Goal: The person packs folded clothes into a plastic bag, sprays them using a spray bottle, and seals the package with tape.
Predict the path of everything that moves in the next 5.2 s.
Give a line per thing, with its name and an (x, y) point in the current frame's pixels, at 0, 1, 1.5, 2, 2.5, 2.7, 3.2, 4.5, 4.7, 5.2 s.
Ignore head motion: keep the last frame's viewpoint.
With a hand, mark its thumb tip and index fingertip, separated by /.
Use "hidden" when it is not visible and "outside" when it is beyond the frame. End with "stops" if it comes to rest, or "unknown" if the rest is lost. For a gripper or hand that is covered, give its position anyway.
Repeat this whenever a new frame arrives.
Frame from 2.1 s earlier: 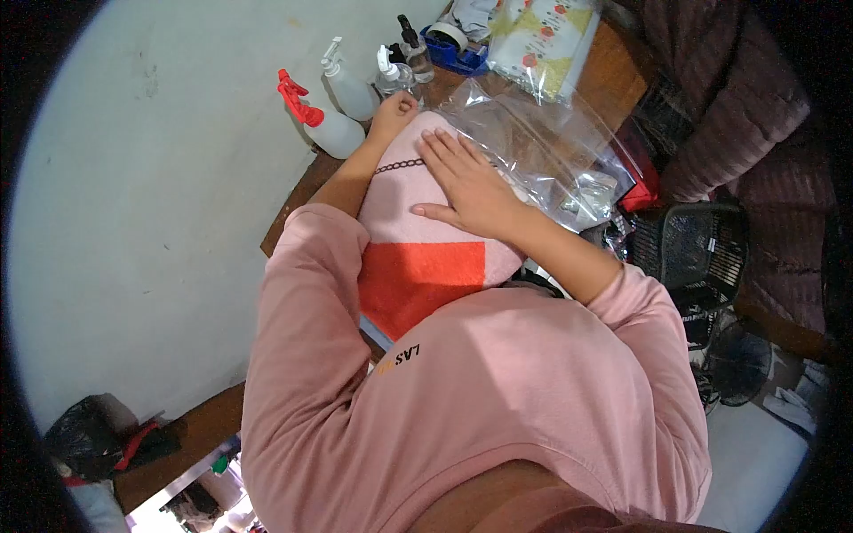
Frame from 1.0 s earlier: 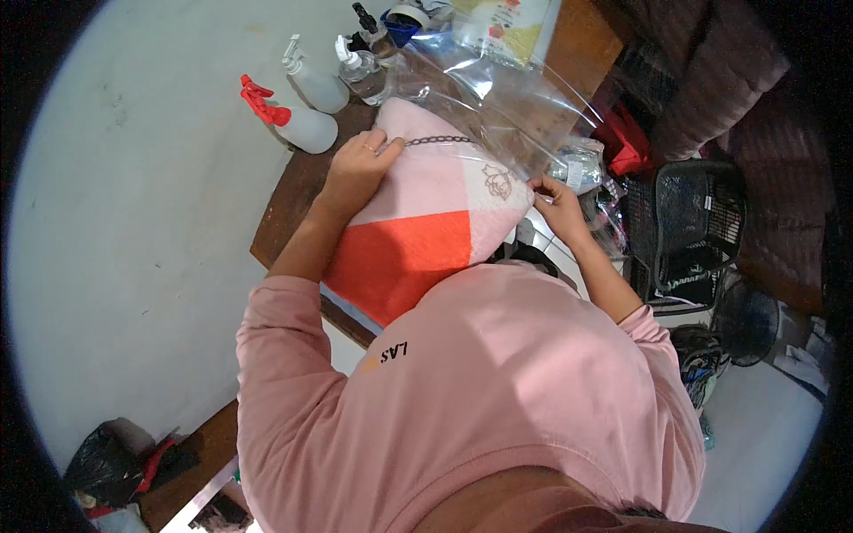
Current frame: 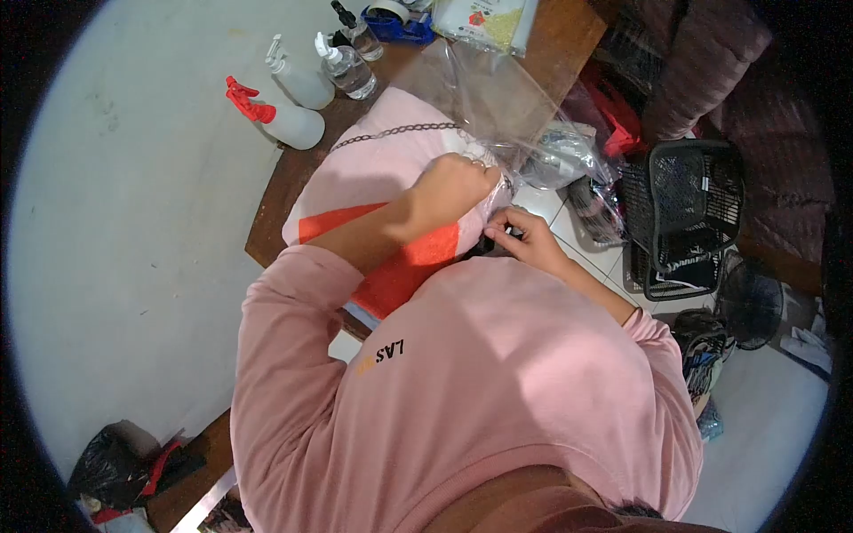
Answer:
stack of folded clothes: (397, 197) (428, 158) (458, 161) (455, 167) (449, 163) (458, 161) (455, 156) (441, 162) (448, 156) (448, 164)
clear plastic bag: (486, 113) (449, 65) (446, 61) (449, 71) (440, 72) (446, 74) (441, 77) (450, 85) (457, 95) (459, 97)
left hand: (470, 195)/(475, 180) (350, 105)/(363, 101) (362, 135)/(364, 128) (366, 153)/(366, 141) (356, 153)/(357, 132) (372, 156)/(375, 140) (374, 151)/(366, 141) (496, 203)/(506, 155) (508, 218)/(517, 174) (385, 158)/(378, 142)
right hand: (493, 232)/(494, 229) (497, 119)/(500, 112) (524, 109)/(515, 108) (528, 132)/(535, 119) (533, 138)/(537, 126) (539, 132)/(544, 120) (525, 123)/(534, 117) (542, 150)/(539, 134) (555, 173)/(549, 159) (541, 185)/(543, 166)

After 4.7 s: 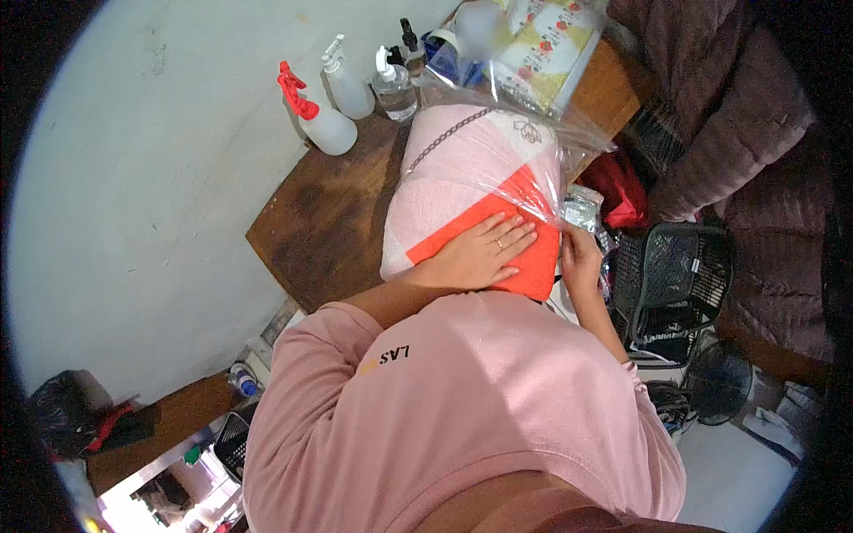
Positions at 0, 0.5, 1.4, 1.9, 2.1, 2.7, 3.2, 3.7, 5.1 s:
clear plastic bag: (496, 144) (500, 148) (498, 140) (482, 152) (482, 153) (476, 168) (472, 174) (470, 168) (477, 168)
left hand: (516, 269)/(534, 232) (418, 187)/(414, 169) (419, 118)/(437, 136) (387, 133)/(396, 150) (413, 121)/(431, 145) (398, 124)/(416, 139) (392, 210)/(395, 195) (385, 215)/(400, 211) (412, 238)/(400, 222)
right hand: (565, 237)/(563, 223) (550, 245)/(556, 229) (551, 173)/(552, 169) (575, 166)/(568, 173) (550, 159)/(547, 165) (556, 152)/(537, 167) (550, 242)/(552, 217) (560, 217)/(541, 214) (561, 252)/(565, 240)

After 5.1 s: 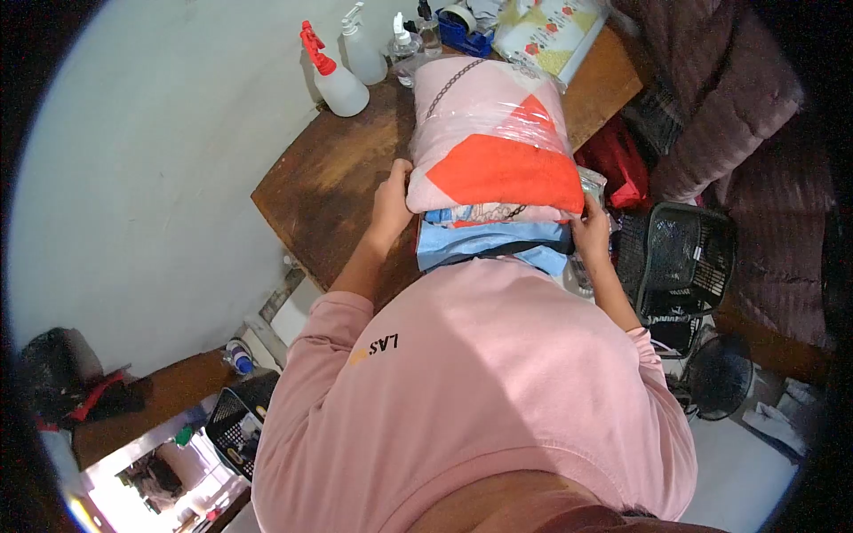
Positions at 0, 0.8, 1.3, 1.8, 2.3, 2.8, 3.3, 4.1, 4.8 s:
stack of folded clothes: (490, 157) (496, 162) (511, 88) (446, 109) (337, 175) (357, 146) (304, 210) (313, 221) (310, 227)
clear plastic bag: (488, 123) (495, 158) (505, 80) (425, 77) (326, 147) (343, 120) (280, 206) (291, 212) (308, 223)
left hand: (423, 187)/(411, 171) (417, 251)/(418, 254) (311, 87)/(331, 101) (72, 97)/(90, 95) (119, 190)/(139, 185) (323, 232)/(278, 227) (251, 338)/(242, 305) (232, 341)/(226, 293) (294, 313)/(290, 322)
right hand: (569, 209)/(573, 198) (591, 238)/(589, 235) (663, 57)/(654, 64) unknown

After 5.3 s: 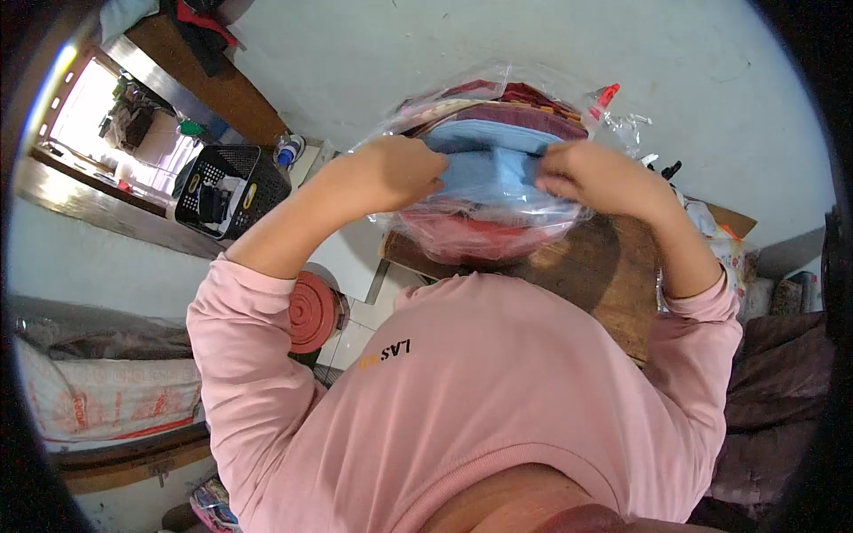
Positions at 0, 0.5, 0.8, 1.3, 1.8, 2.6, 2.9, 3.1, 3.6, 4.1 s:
clear plastic bag: (490, 167) (490, 167) (490, 167) (484, 156) (491, 142) (498, 148) (483, 140) (477, 140) (468, 135) (484, 144)
clear spray bottle with white trigger: (631, 171) (631, 171) (631, 171) (635, 177) (637, 176) (683, 185) (586, 199) (571, 182) (533, 167) (626, 191)
left hand: (432, 186)/(423, 177) (457, 149)/(466, 129) (468, 151)/(472, 130) (386, 84)/(372, 83) (452, 187)/(464, 135) (463, 244)/(511, 230) (456, 250)/(499, 238) (449, 244)/(490, 229) (444, 241)/(469, 222) (451, 237)/(478, 225)
right hand: (543, 180)/(545, 166) (522, 167)/(501, 157) (579, 165)/(554, 137) (630, 180)/(657, 178) (631, 163)/(650, 159) (669, 92)/(631, 79) (526, 146)/(537, 154) (511, 130)/(529, 134) (465, 123)/(482, 125) (572, 147)/(586, 144)

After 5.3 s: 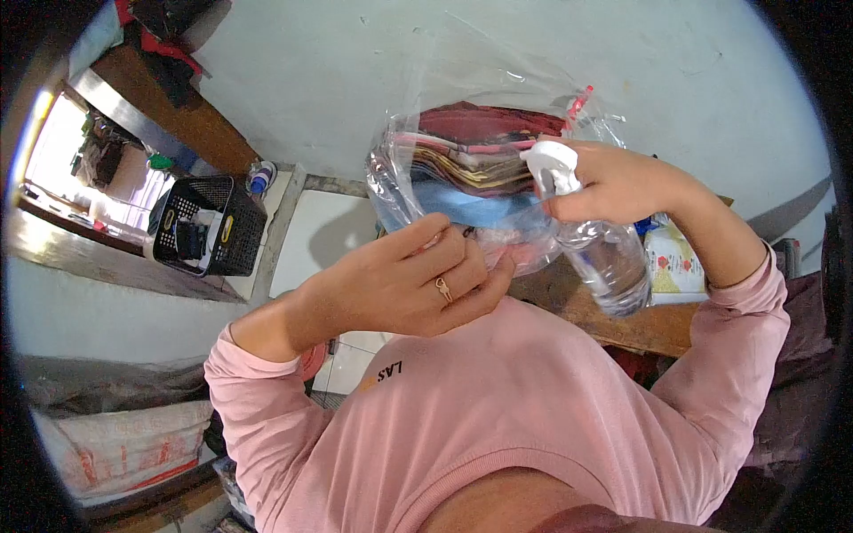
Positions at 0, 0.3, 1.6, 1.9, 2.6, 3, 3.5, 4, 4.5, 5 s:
stack of folded clothes: (473, 184) (473, 184) (485, 169) (487, 178) stops
clear plastic bag: (477, 153) (495, 151) (488, 148) (503, 138) (516, 137) (512, 145) (505, 148) (497, 123) (504, 143) (487, 156)
clear spray bottle with white trigger: (593, 237) (673, 204) (646, 168) stops
left hand: (469, 270)/(499, 261) (477, 281)/(486, 244) (363, 139)/(400, 126) (375, 52)/(392, 64) outside (327, 87)/(321, 88) (437, 56)/(413, 35) (340, 15)/(315, 13) (377, 62)/(356, 41) (474, 148)/(461, 116)
right hand: (553, 208)/(543, 189) (653, 155)/(641, 134) (569, 130)/(523, 137) (615, 61)/(587, 65) (645, 2)/outside (661, 83)/(666, 85) (588, 80)/(599, 77) (590, 23)/(595, 18) (550, 159)/(535, 123) (510, 157)/(500, 101)

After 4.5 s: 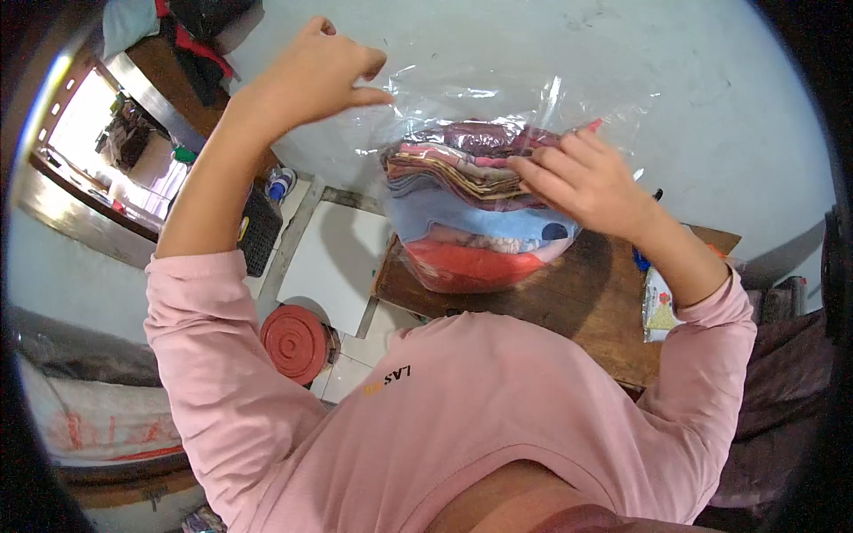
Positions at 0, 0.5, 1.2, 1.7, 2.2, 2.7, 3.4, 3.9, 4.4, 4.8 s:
clear plastic bag: (486, 173) (479, 184) (485, 180) (480, 175) (482, 171) (484, 159) (477, 156) (479, 155) (490, 161) (487, 166)
left hand: (380, 92)/(364, 70) (468, 176)/(458, 145) (478, 161)/(462, 158) (493, 169)/(479, 145) (502, 153)/(495, 114) (399, 94)/(362, 51) (418, 118)/(365, 73) (385, 112)/(360, 78) (374, 76)/(365, 53) (343, 97)/(341, 87)
right hand: (535, 189)/(521, 155) (504, 186)/(499, 131) (502, 156)/(497, 145) (499, 90)/(489, 46) (544, 19)/outside (596, 83)/(596, 58) (410, 65)/(392, 12) outside (613, 88)/(604, 70) (631, 104)/(628, 96)

